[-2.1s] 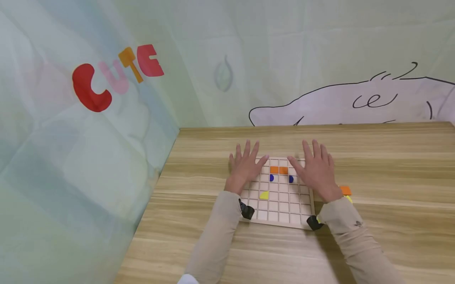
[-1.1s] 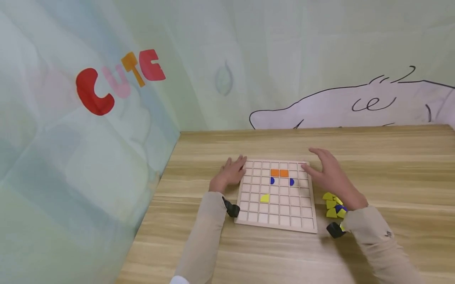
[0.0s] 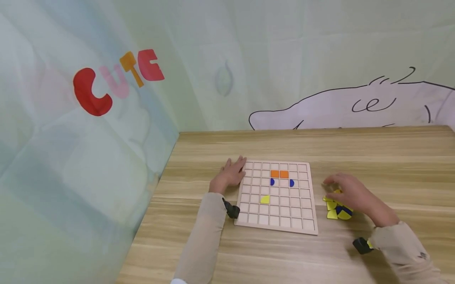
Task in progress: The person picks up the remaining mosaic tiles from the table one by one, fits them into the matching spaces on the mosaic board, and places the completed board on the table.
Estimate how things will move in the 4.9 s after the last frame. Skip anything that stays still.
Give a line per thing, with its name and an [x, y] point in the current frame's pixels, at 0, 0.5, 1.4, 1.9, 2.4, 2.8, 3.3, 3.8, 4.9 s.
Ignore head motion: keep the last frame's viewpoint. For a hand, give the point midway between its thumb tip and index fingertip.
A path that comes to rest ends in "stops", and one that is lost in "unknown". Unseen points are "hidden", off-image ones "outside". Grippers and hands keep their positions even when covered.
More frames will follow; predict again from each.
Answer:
yellow quarter-circle tile: [327, 199] [328, 197] [326, 194] [325, 193] [325, 194] [326, 193] [323, 190] [314, 185] [290, 191]
right hand: [314, 189] [318, 195] [318, 196] [316, 195] [317, 195] [319, 196] [316, 190] [307, 184] [284, 191]

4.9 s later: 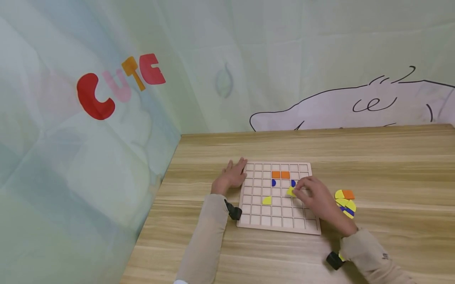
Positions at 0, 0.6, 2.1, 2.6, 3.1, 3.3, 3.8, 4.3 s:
yellow quarter-circle tile: [291, 192] [282, 195] [275, 201] stops
right hand: [285, 191] [276, 195] [269, 199] [269, 200] [269, 200] [271, 198] [283, 194] [294, 195]

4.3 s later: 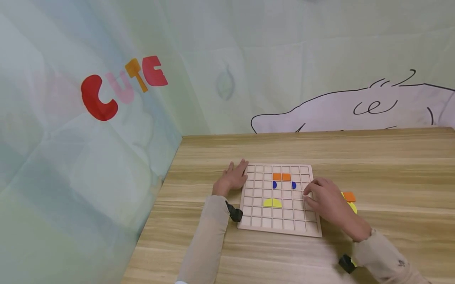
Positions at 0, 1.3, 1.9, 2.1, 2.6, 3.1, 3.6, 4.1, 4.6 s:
yellow quarter-circle tile: hidden [333, 208] [333, 207] [333, 207] [326, 206] [319, 200] [306, 198] [297, 198] [290, 199]
right hand: [295, 197] [321, 207] [320, 207] [321, 206] [317, 206] [311, 201] [298, 198] [289, 199] [281, 200]

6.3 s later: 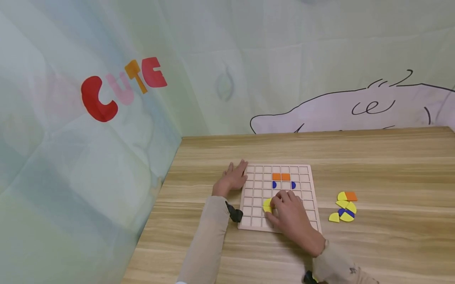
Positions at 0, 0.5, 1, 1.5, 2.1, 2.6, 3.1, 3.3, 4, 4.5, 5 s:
yellow quarter-circle tile: [334, 218] [334, 218] [334, 218] [334, 218] hidden hidden [333, 217] [333, 217] [332, 216] [331, 216] [316, 210]
right hand: [260, 211] [260, 211] [260, 210] [269, 203] [289, 202] [309, 208] [321, 215] [322, 215] [323, 216] [323, 215] [309, 208]

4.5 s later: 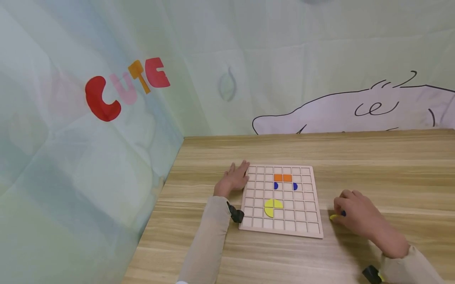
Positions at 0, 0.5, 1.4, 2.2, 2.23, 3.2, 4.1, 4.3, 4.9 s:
yellow quarter-circle tile: [333, 217] [317, 211] [286, 213] [281, 218] [281, 218] [280, 216] [276, 212] stops
right hand: [325, 216] [311, 209] [279, 212] [275, 217] [275, 217] [272, 215] [269, 211] stops

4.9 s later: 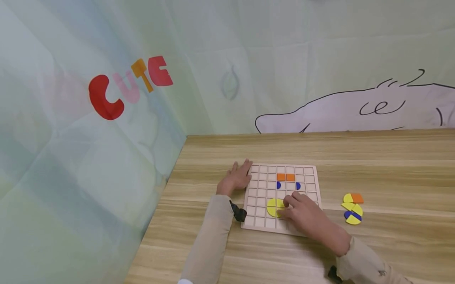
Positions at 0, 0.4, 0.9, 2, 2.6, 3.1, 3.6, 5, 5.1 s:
yellow quarter-circle tile: [353, 221] [353, 221] [353, 221] [353, 221] [353, 221] [350, 222] [346, 223] stops
blue semicircle tile: [357, 215] [357, 215] [357, 215] [357, 215] [357, 215] [355, 217] [351, 215] [337, 196] [335, 194]
right hand: [272, 212] [273, 211] [286, 208] [322, 202] [348, 210] [347, 215] [338, 216] [325, 198] [323, 196]

